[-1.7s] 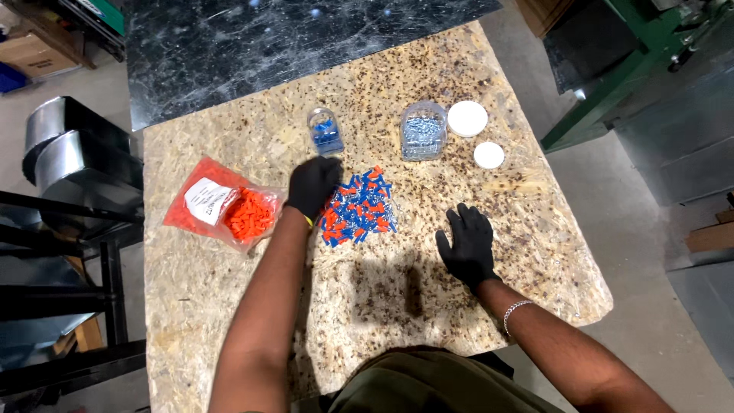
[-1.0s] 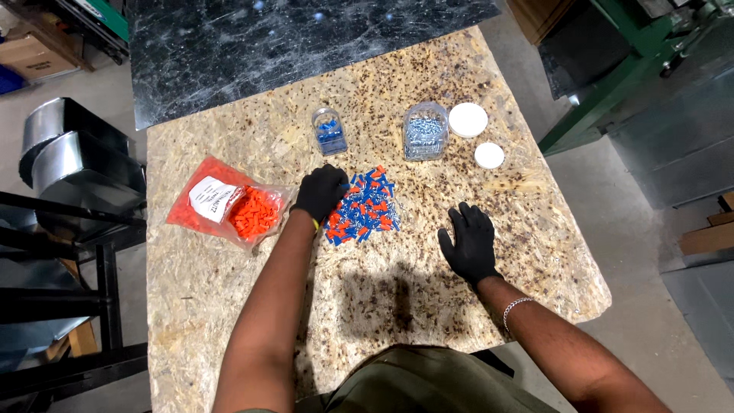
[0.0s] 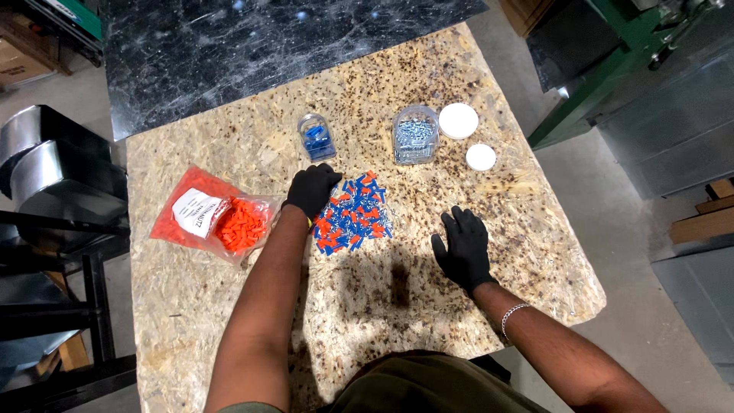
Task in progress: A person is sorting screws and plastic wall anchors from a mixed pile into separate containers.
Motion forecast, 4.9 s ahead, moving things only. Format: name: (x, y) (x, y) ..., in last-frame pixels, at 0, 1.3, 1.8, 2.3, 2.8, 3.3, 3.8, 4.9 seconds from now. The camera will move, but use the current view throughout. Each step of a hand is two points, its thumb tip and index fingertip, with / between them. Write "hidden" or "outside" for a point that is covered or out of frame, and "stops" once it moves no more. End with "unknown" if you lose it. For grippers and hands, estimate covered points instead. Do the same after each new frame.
left hand: (333, 181)/(342, 180) (348, 187)/(352, 181) (339, 186)/(343, 184) (306, 148)/(307, 145) (304, 136)/(302, 126) (266, 147)/(265, 137) (299, 134)/(296, 130) (340, 157)/(341, 157)

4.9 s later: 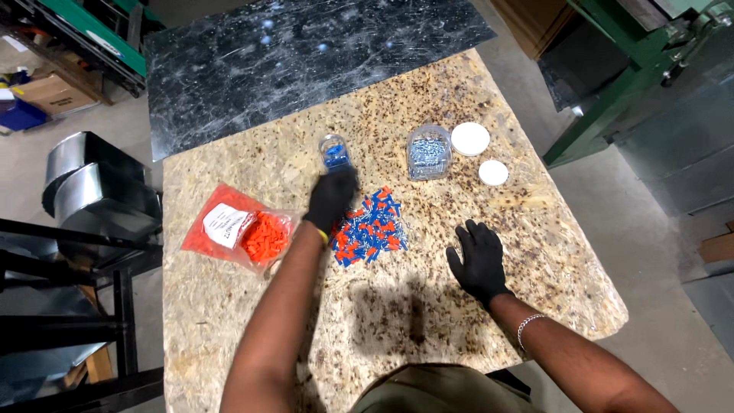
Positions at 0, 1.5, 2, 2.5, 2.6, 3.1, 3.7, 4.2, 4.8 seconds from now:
left hand: (358, 175)/(359, 176) (346, 224)/(348, 215) (347, 221)/(348, 209) (267, 230)/(257, 214) (270, 229)/(261, 216) (335, 237)/(332, 227) (340, 235)/(330, 235) (336, 239)/(328, 235) (285, 230)/(282, 229)

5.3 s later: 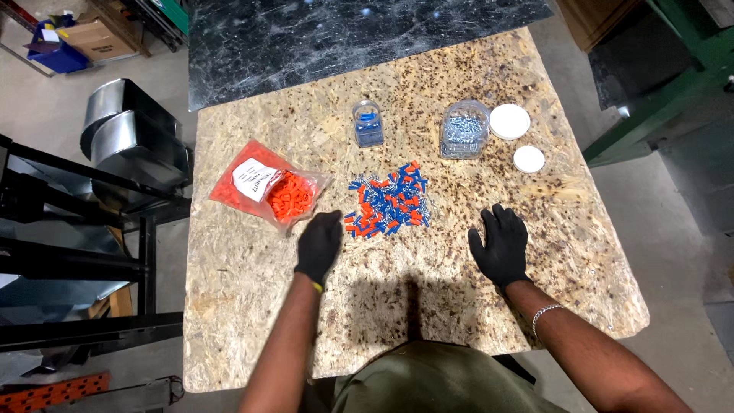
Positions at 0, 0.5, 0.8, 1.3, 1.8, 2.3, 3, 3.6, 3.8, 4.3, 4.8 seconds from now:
small silver screw: hidden hidden hidden hidden hidden hidden hidden hidden hidden (376, 176) (444, 136)
left hand: (340, 222)/(341, 212) (359, 212)/(355, 211) (354, 202)/(346, 201) (367, 133)/(367, 142) (361, 135)/(362, 139) (367, 183)/(367, 184) (422, 134)/(422, 138) (372, 159)/(371, 159) (367, 181)/(370, 178) (374, 168)/(372, 174) (453, 138)/(452, 127)

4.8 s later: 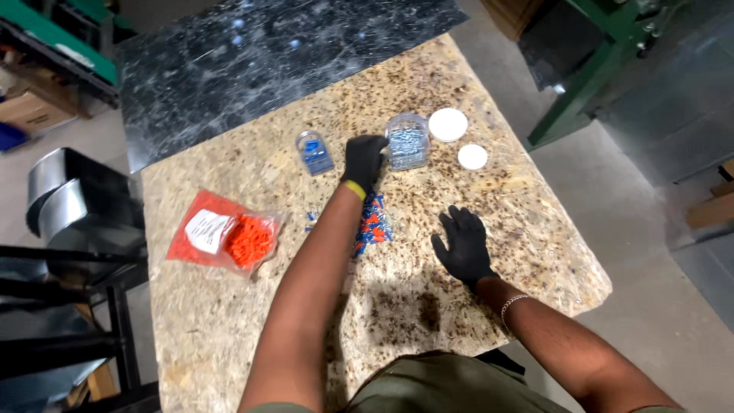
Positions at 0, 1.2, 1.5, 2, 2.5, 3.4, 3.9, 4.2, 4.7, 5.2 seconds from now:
left hand: (393, 150)/(390, 140) (258, 324)/(237, 319) (257, 324)/(237, 320) (260, 323)/(238, 320) (259, 321)/(241, 310) (275, 295)/(257, 289) stops
right hand: (433, 236)/(442, 216) (373, 217)/(377, 220) (374, 219)/(369, 207) (361, 214)/(364, 209) (369, 194)/(367, 196) (359, 205)/(354, 198) (371, 202)/(369, 198) (366, 175)/(370, 187) (388, 142)/(391, 142) (348, 212)/(350, 207)

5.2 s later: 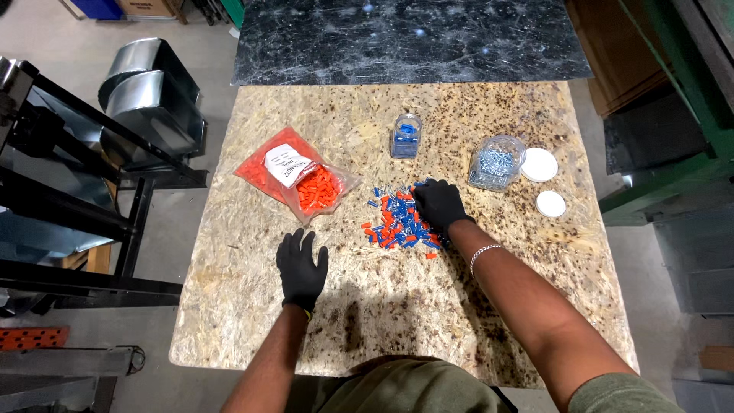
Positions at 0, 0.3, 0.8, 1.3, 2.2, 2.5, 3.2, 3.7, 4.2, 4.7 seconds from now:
right hand: (415, 202)/(418, 199) (424, 195)/(425, 197) (439, 197)/(439, 190) (493, 160)/(508, 145) (423, 202)/(418, 195) (432, 199)/(433, 177) (438, 195)/(444, 181) (416, 209)/(419, 207) (416, 216)/(418, 212) (428, 201)/(422, 202)

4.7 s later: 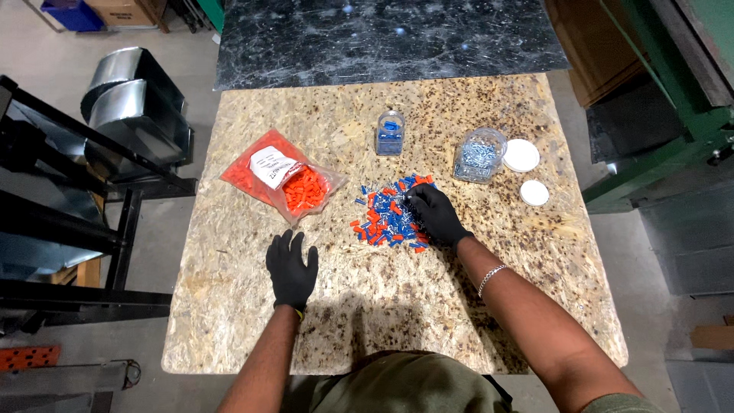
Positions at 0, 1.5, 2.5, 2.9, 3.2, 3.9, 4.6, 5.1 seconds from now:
blue plastic wall anchor: hidden hidden hidden (406, 192) (416, 187) (405, 120) hidden hidden
right hand: (414, 195)/(408, 196) (415, 197)/(413, 197) (401, 214)/(404, 205) (412, 200)/(408, 187) (422, 192)/(424, 173) (413, 112)/(416, 103) (402, 202)/(399, 198) (397, 192)/(399, 191)

